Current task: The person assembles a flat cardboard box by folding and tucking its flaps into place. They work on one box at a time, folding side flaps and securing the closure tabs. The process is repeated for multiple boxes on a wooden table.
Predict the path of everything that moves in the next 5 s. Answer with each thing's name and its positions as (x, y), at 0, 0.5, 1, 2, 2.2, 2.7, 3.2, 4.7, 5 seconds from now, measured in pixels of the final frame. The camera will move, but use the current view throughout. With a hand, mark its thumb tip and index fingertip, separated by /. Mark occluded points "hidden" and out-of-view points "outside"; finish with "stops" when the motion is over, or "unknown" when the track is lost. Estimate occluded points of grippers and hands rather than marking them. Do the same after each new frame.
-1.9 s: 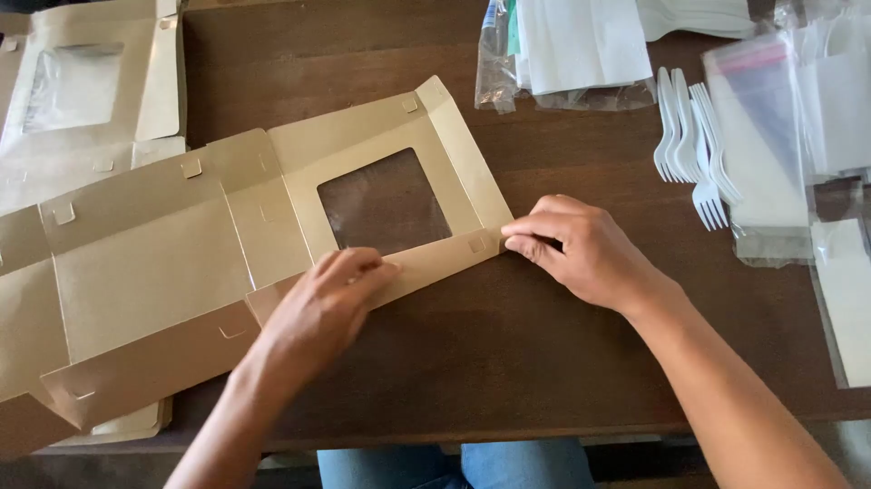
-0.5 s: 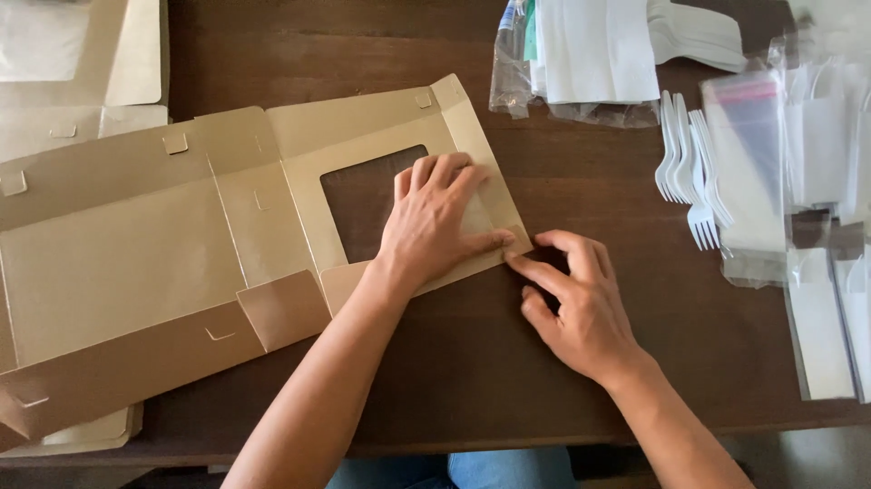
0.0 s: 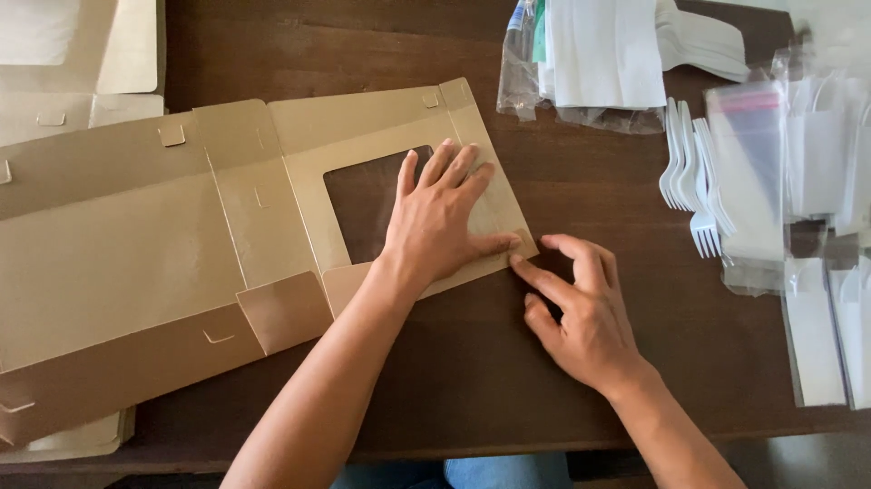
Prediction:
left hand: (516, 246)/(491, 170) (513, 243)/(491, 168) (516, 244)/(490, 169) (493, 224)/(487, 175) (504, 240)/(486, 177) (501, 246)/(487, 176) (494, 243)/(486, 177) (505, 241)/(486, 175) (506, 242)/(486, 174)
right hand: (533, 293)/(517, 264) (549, 285)/(530, 257) (556, 282)/(537, 257) (541, 291)/(511, 258) (540, 283)/(514, 260) (519, 260)/(523, 227) (510, 236)/(523, 229) (536, 290)/(524, 259) (541, 287)/(528, 257)

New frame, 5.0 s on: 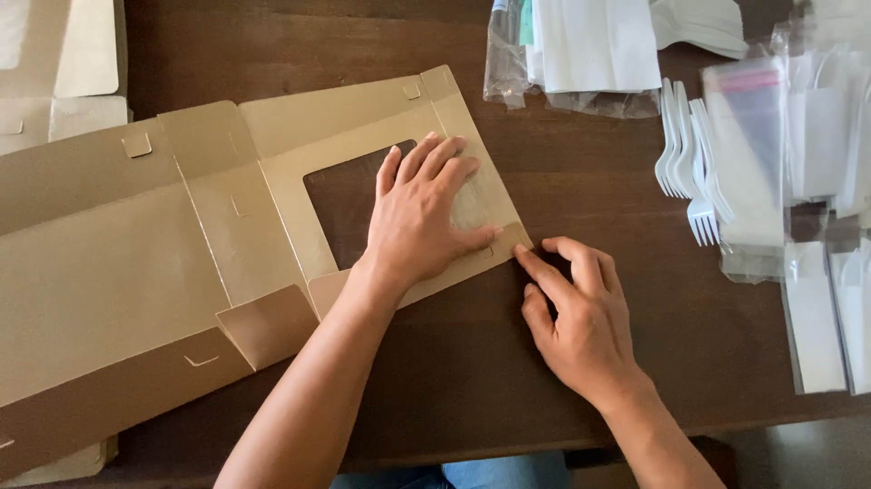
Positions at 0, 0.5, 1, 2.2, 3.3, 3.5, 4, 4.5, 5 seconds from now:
right hand: (534, 284)/(521, 253) (547, 275)/(531, 252) (567, 269)/(549, 247) (540, 241)/(574, 248) (549, 237)/(573, 240) (528, 244)/(571, 241) (551, 237)/(573, 235) (543, 289)/(515, 257) (560, 281)/(534, 250)

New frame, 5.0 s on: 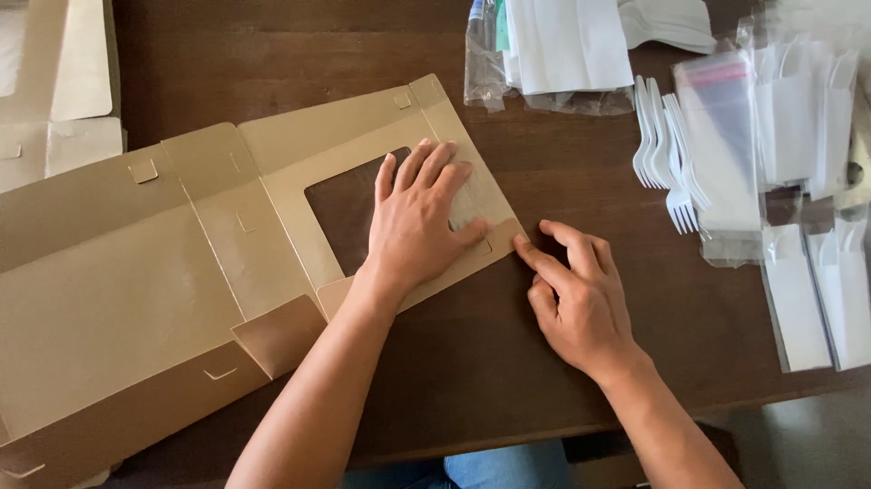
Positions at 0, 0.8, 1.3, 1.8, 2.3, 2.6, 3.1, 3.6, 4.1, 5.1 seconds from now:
left hand: (484, 229)/(467, 172) (502, 234)/(468, 173) (503, 234)/(468, 174) (501, 234)/(469, 173) (494, 233)/(469, 172) stops
right hand: (546, 273)/(519, 244) (543, 281)/(519, 248) (546, 272)/(522, 245) (541, 279)/(513, 253) (555, 271)/(530, 246) (536, 285)/(507, 253) (555, 273)/(530, 243) (543, 280)/(516, 250) (528, 290)/(508, 257) (539, 283)/(510, 252)

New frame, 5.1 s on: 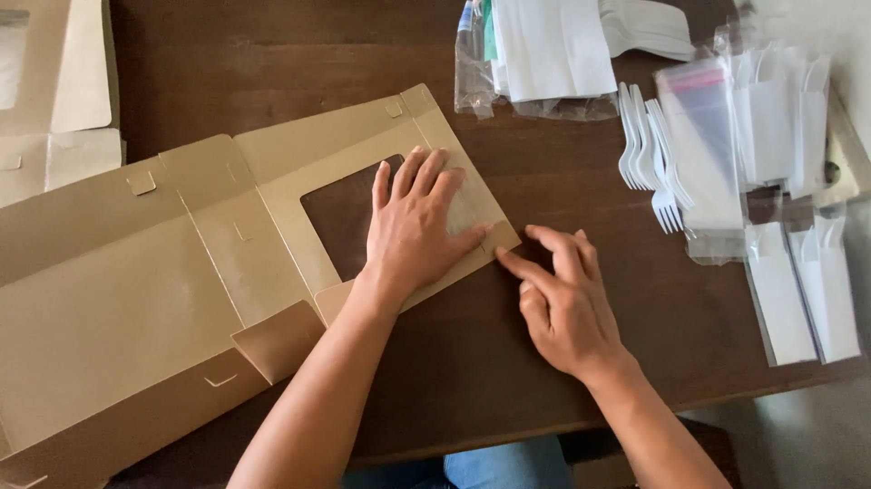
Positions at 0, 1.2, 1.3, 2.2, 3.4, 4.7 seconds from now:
brown cardboard box with window: (220, 273) (219, 271) (220, 271) (208, 322) (266, 414) (433, 290)
left hand: (485, 235)/(460, 179) (221, 161)/(197, 120) (223, 168)/(206, 131) (152, 185)/(121, 183) (7, 464)/outside (244, 467)/(237, 451)
right hand: (532, 284)/(503, 254) (544, 269)/(538, 240) (545, 270)/(539, 240) (549, 375)/(536, 340) (482, 406)/(469, 352) unknown

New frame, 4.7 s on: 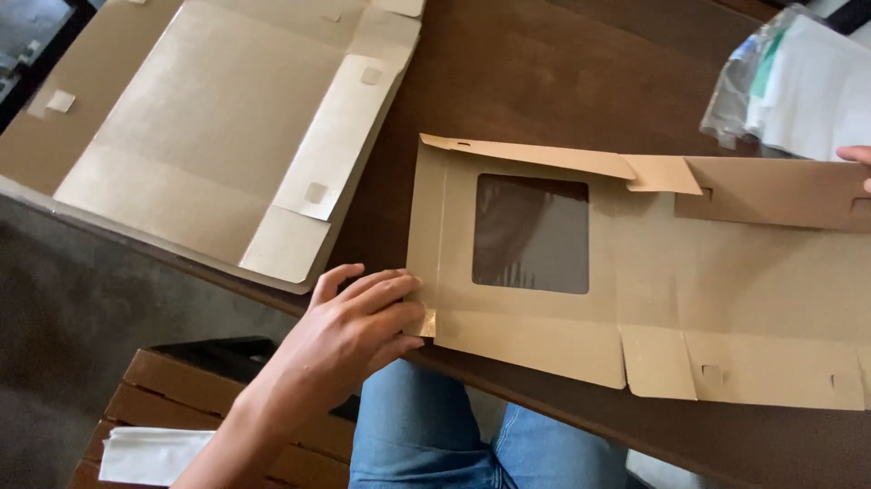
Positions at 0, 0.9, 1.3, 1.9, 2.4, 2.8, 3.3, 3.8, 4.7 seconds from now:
brown cardboard box with window: (676, 272) (640, 281) (647, 288) (632, 287) (625, 286) (629, 287) (627, 279) (630, 278) (629, 272)
left hand: (414, 341)/(417, 324) (406, 310)/(384, 312) (394, 300)/(380, 303) (384, 298)/(390, 291) (383, 303)/(386, 296) (381, 323)/(391, 295) (368, 349)/(406, 314) (334, 351)/(389, 310) (377, 343)/(400, 306)

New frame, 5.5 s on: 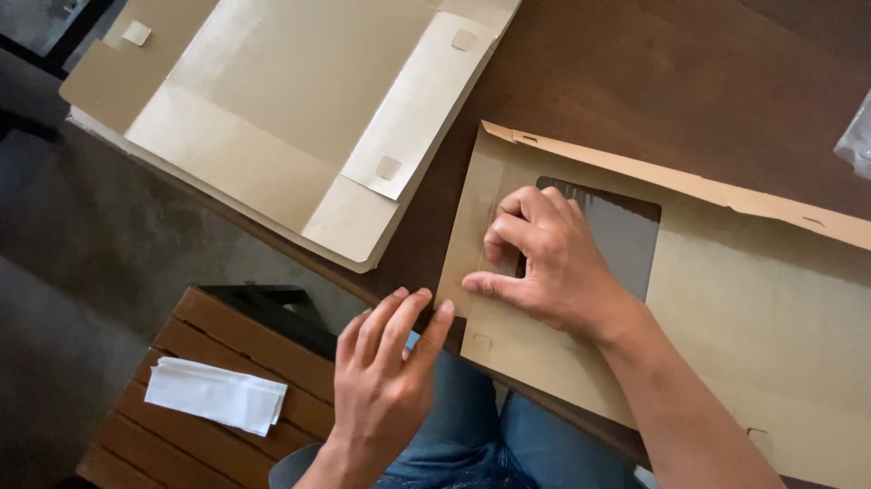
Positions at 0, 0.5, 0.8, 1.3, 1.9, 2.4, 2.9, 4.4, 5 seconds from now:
brown cardboard box with window: (738, 323) (742, 328) (745, 326) (747, 332) (754, 338) stops
left hand: (419, 334)/(449, 307) (423, 345)/(459, 309) (413, 347)/(441, 301) (416, 346)/(441, 307) (425, 349)/(452, 315) (412, 350)/(442, 313) (421, 353)/(450, 314) (417, 375)/(468, 319) (425, 368)/(446, 311)

